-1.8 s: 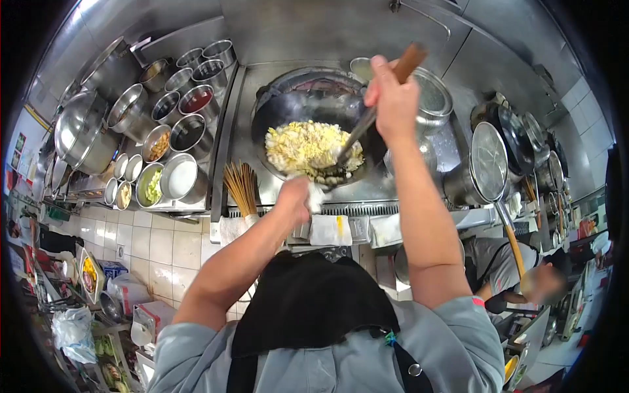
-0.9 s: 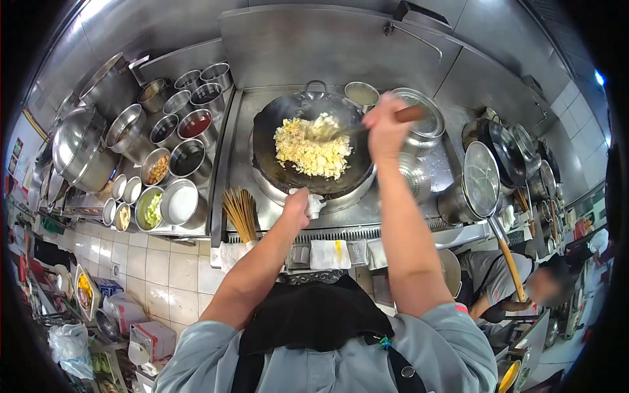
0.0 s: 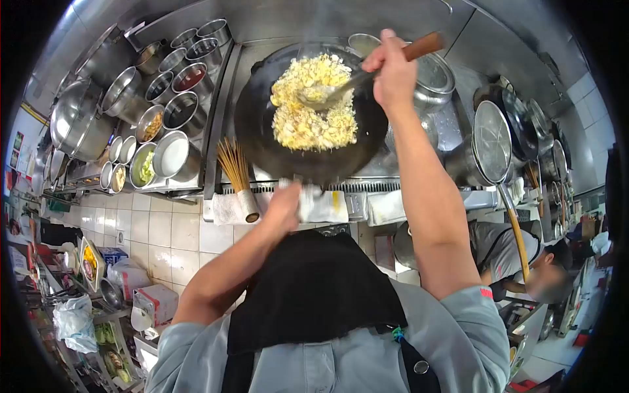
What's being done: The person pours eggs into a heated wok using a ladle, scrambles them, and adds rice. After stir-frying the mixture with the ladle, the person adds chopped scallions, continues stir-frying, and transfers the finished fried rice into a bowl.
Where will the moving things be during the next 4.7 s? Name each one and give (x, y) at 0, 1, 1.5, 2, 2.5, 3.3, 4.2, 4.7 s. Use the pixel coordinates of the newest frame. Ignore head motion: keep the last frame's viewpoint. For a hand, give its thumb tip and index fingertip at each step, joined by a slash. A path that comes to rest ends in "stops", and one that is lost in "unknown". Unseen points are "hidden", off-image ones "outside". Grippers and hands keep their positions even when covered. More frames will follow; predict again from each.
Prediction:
black wok: (312, 114) (311, 91) (307, 98) (320, 152) (320, 147) stops
steel ladle with wooden handle: (362, 78) (368, 43) (342, 104) (389, 188) (347, 169) (382, 197) (377, 160) (331, 141)
crumpled white cloth: (306, 196) (303, 148) (308, 164) (312, 239) (313, 235) (316, 236) (315, 235) (317, 231)
left hand: (300, 177)/(307, 171) (297, 138)/(301, 137) (303, 149)/(310, 148) (310, 224)/(312, 222) (311, 219)/(314, 218) (313, 220)/(317, 216) (314, 220)/(315, 217) (313, 217)/(310, 209)
right hand: (386, 30)/(385, 51) outside/(403, 14) (364, 69)/(367, 90) (411, 149)/(416, 173) (357, 132)/(368, 157) (404, 156)/(412, 178) (399, 109)/(406, 133) (345, 88)/(353, 109)

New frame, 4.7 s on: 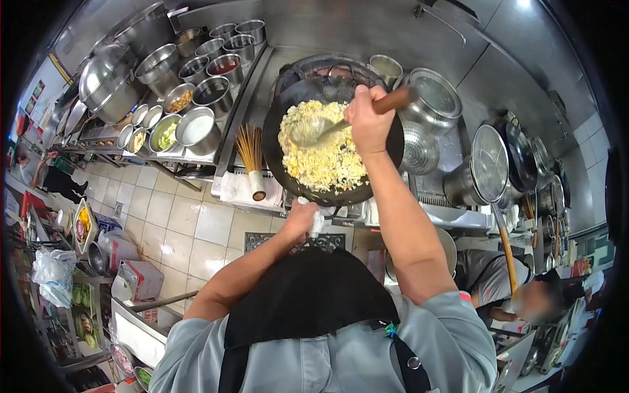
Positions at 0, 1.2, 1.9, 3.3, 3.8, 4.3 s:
steel ladle with wooden handle: (346, 121) (354, 137) (356, 167) (393, 160) (393, 128) (369, 116)
right hand: (362, 81)/(367, 98) (366, 101)/(373, 121) (361, 137)/(369, 152) (412, 125)/(416, 144) (415, 82)/(417, 99) (389, 74)/(394, 91)

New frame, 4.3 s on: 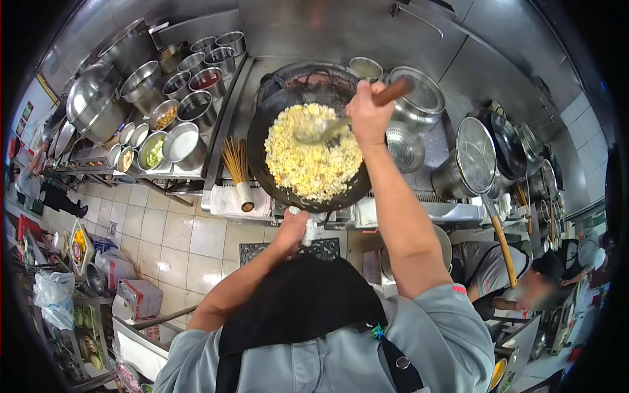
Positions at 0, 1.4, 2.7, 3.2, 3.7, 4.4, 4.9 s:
steel ladle with wooden handle: (347, 120) (358, 115) (344, 146) (364, 176) (384, 165) (380, 131) (371, 126)
crumpled white cloth: (310, 229) (310, 227) (312, 227) (310, 230) (310, 229) (311, 230) (309, 202)
left hand: (307, 215)/(303, 209) (306, 213)/(301, 208) (306, 213)/(303, 210) (306, 216)/(303, 213) (306, 214)/(304, 209) (306, 215)/(301, 211) (306, 180)/(315, 179)
right hand: (363, 77)/(369, 93) (367, 77)/(372, 91) (354, 119)/(361, 137) (371, 147)/(377, 164) (393, 142)/(400, 158) (399, 96)/(402, 114) (396, 83)/(400, 96)

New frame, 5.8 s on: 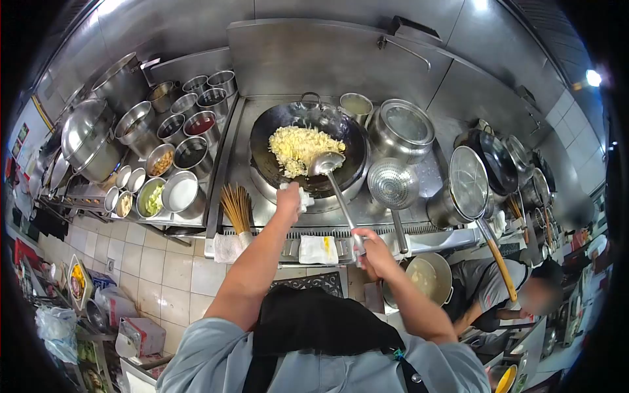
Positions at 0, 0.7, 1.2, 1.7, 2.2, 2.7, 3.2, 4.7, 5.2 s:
crumpled white cloth: (304, 198) (242, 297) (249, 309) (257, 289) (247, 271) (277, 276) (277, 289) (231, 275) (234, 269)
perforated steel skimmer: (393, 183) (393, 183) (393, 183) (393, 183) (396, 181) (430, 121) (414, 122) (385, 178) (385, 178)
folded white towel with yellow stripe: (318, 250) (318, 250) (318, 250) (318, 250) (318, 250) (318, 250) (318, 250) (311, 233) (317, 250)
left hand: (295, 183)/(299, 192) (233, 277)/(254, 281) (235, 288)/(256, 293) (249, 269)/(265, 276) (241, 252)/(254, 256) (261, 257)/(278, 262) (261, 272)/(278, 277) (226, 255)/(238, 261) (232, 249)/(242, 255)
right hand: (359, 241)/(356, 232) (355, 283)/(353, 284) (367, 283)/(360, 285) (352, 240)/(360, 231) (394, 235)/(399, 238) (409, 158)/(416, 158) (405, 153)/(406, 154) (316, 244)/(319, 242) (316, 269)/(321, 261)

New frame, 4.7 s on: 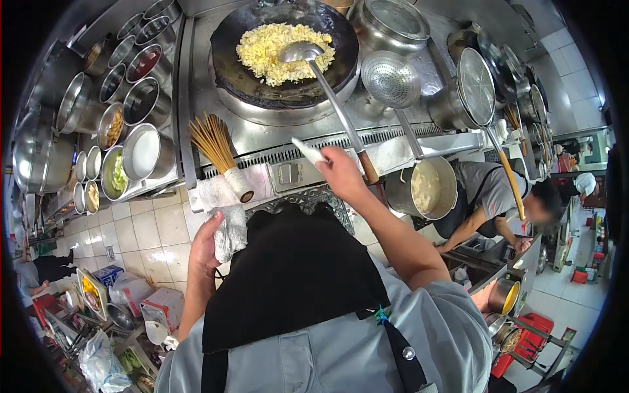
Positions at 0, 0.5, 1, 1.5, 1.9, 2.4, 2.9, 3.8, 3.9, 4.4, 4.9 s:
black wok: (285, 53) (285, 53) (285, 53) (285, 68) (289, 88) (292, 50) (287, 65) (285, 75) (287, 88) (288, 76) (287, 69)
steel ladle with wooden handle: (335, 105) (335, 105) (335, 103) (376, 147) (358, 108) (348, 98) (376, 31) (343, 52) (358, 46) (335, 26) (351, 23)
crumpled white cloth: (230, 232) (232, 225) (249, 179) (303, 137) (307, 185) (302, 117) (315, 131) (299, 160) (298, 174) (295, 159) (285, 145)
folded white towel with yellow stripe: (311, 152) (319, 169) stops
left hand: (217, 210)/(233, 211) (222, 202)/(235, 202) (239, 152)/(255, 154) (295, 117)/(304, 114) (306, 153)/(311, 145) (290, 108)/(295, 109) (298, 111)/(302, 115) (288, 139)/(294, 132) (293, 145)/(298, 138) (283, 140)/(291, 135) (276, 123)/(282, 115)
right hand: (320, 165)/(323, 161) (325, 194)/(327, 182) (347, 153)/(352, 128) (419, 200)/(415, 170) (405, 158)/(401, 134) (390, 141)/(378, 130) outside/(402, 6) (382, 6)/(382, 20) outside/(388, 9) outside outside

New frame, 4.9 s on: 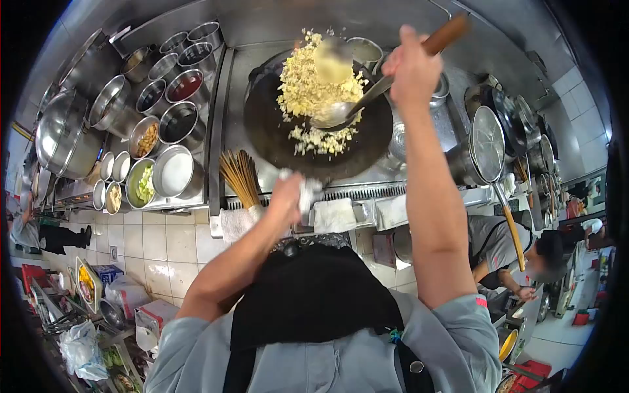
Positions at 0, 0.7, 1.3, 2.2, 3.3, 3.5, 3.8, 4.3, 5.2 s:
black wok: (317, 120) (317, 101) (317, 101) (317, 101) (317, 101) (317, 101) (321, 100) (320, 112) (320, 111)
steel ladle with wooden handle: (379, 87) (365, 94) (369, 79) (347, 60) (373, 112) (375, 99) (386, 83) (393, 117) (371, 184)
crumpled white cloth: (309, 193) (217, 277) hidden hidden (278, 216) (314, 172) (327, 163) (328, 174) (319, 174)
left hand: (304, 172)/(309, 165) (203, 264)/(218, 266) (253, 318)/(259, 318) (268, 326)/(275, 328) (258, 199)/(278, 195) (296, 156)/(314, 157) (320, 149)/(318, 146) (320, 159)/(329, 155) (313, 158)/(316, 156)
right hand: (406, 29)/(409, 50) (379, 62)/(384, 76) (368, 46)/(374, 59) (351, 18)/(351, 28) (376, 79)/(384, 94) (386, 69)/(393, 84) (403, 48)/(407, 63) (414, 80)/(419, 95) (386, 225)/(376, 216)

